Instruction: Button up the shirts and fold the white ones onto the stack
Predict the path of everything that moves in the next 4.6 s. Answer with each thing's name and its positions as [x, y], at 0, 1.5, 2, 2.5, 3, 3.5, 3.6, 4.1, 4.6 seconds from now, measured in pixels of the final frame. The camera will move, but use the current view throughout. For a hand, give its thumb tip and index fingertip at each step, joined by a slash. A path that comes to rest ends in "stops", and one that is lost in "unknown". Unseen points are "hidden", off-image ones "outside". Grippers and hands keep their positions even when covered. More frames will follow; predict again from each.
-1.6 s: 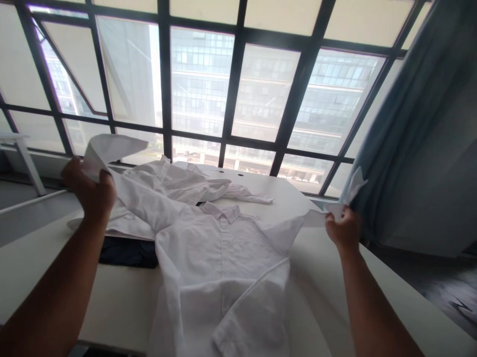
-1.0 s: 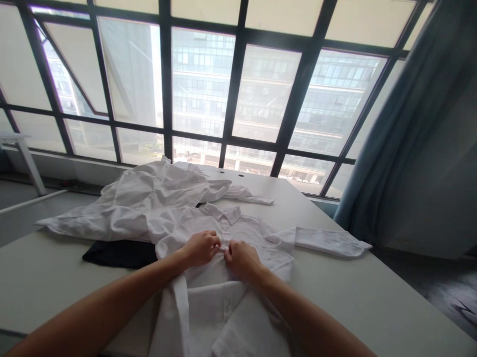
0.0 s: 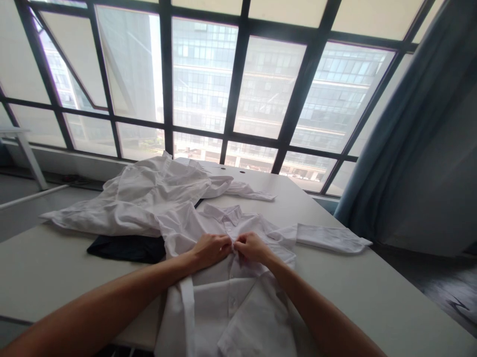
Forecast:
left hand: [228, 247]/[230, 250] [227, 240]/[225, 244] [218, 220]/[216, 226] [221, 229]/[228, 220] [230, 247]/[226, 244] [225, 235]/[225, 239] [226, 235]/[225, 240] [225, 238]/[226, 239] [228, 235]/[226, 236]
right hand: [236, 247]/[236, 255] [232, 238]/[229, 239] [242, 240]/[239, 242] [246, 229]/[239, 219] [232, 245]/[229, 243] [229, 236]/[228, 238] [230, 237]/[228, 240] [228, 240]/[228, 247] [232, 238]/[226, 239]

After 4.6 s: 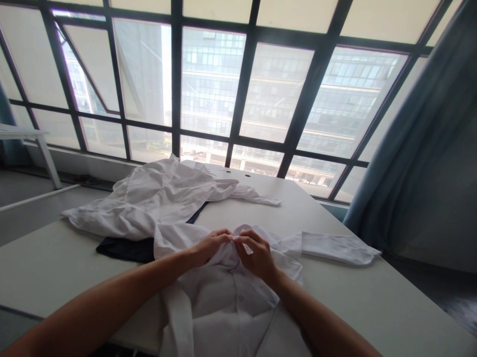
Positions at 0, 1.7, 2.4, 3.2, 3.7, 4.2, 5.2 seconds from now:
white button-up shirt: [231, 288] [142, 216] [137, 199] [134, 212] stops
left hand: [235, 239]/[231, 240] [122, 117]/[110, 127] [182, 215]/[181, 207] [231, 241]/[232, 231] [230, 243]/[232, 234] [231, 245]/[232, 234] unknown
right hand: [238, 243]/[232, 243] [256, 215]/[257, 213] [252, 248]/[251, 235] [258, 242]/[258, 231] [256, 246]/[256, 236] [256, 247]/[256, 238] [260, 247]/[257, 249]

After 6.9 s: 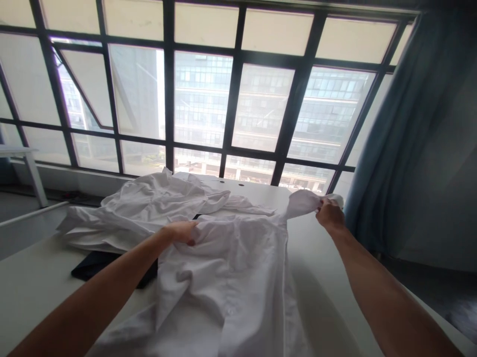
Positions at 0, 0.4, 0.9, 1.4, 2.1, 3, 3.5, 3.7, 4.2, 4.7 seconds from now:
white button-up shirt: [224, 283] [233, 292] [234, 300] [234, 292] [234, 300] [234, 301] [234, 304] stops
right hand: [318, 213]/[319, 204] [265, 255]/[261, 241] [269, 281]/[273, 274] [244, 251]/[239, 254] [233, 249]/[237, 257] [237, 252]/[236, 254] [233, 254]/[237, 255] [232, 253]/[236, 255] [235, 250]/[237, 253] [237, 251]/[238, 254]

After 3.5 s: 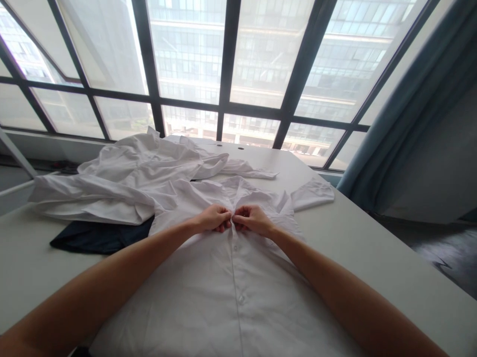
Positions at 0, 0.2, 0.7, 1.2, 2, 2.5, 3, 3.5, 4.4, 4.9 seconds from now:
white button-up shirt: [233, 266] [232, 267] [233, 266] [233, 268] [232, 257] stops
left hand: [237, 215]/[230, 224] [241, 213]/[231, 225] [237, 215]/[229, 222] [231, 215]/[229, 216] [228, 207]/[227, 206] [233, 205]/[224, 211] [233, 203]/[226, 210] [232, 202]/[228, 210] [233, 201]/[229, 208] [236, 200]/[229, 208]
right hand: [231, 219]/[235, 220] [230, 218]/[234, 220] [233, 215]/[235, 218] [235, 216]/[236, 219] [232, 206]/[235, 207] [231, 203]/[231, 205] stops

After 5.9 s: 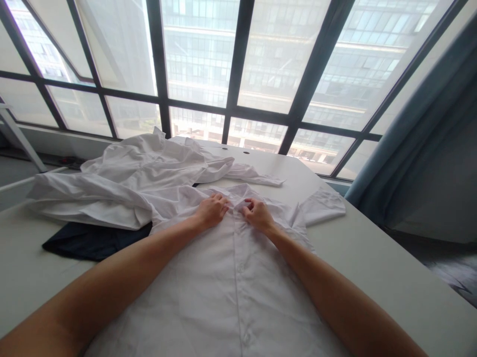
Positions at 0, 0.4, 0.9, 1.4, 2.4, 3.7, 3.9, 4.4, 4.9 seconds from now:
white button-up shirt: [235, 271] [234, 257] [234, 248] [234, 248] [234, 251] stops
left hand: [228, 208]/[229, 205] [226, 195]/[226, 196] [233, 199]/[231, 201] [235, 198]/[229, 198] [240, 195]/[233, 202] [235, 203]/[236, 205] stops
right hand: [245, 208]/[243, 202] [246, 195]/[250, 178] [237, 197]/[235, 194] [239, 198]/[239, 198] [238, 196]/[237, 197] [238, 199]/[237, 202] [238, 200]/[240, 204] stops

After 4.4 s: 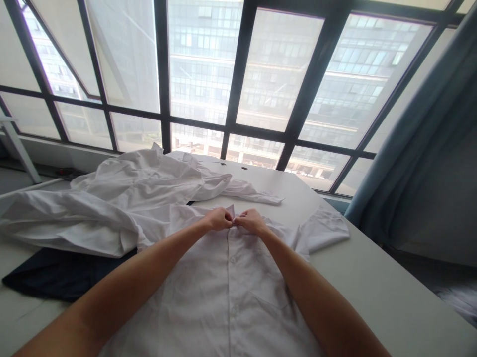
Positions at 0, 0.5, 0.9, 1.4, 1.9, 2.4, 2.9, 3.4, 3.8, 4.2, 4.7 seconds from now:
left hand: [231, 224]/[232, 227] [233, 225]/[234, 222] [234, 225]/[232, 228] [235, 224]/[234, 223] [234, 218]/[233, 218] [233, 218]/[233, 220] [236, 217]/[234, 219] [233, 216]/[232, 219] [232, 218]/[230, 220] [233, 211]/[231, 210] [215, 205]/[218, 196]
right hand: [235, 221]/[242, 225] [235, 223]/[241, 225] [237, 224]/[240, 225] [237, 226]/[239, 229] [235, 219]/[240, 224] [237, 217]/[243, 221] [233, 218]/[240, 222] [235, 214]/[238, 220] [232, 218]/[241, 224] [234, 210]/[240, 218] [248, 210]/[241, 198]

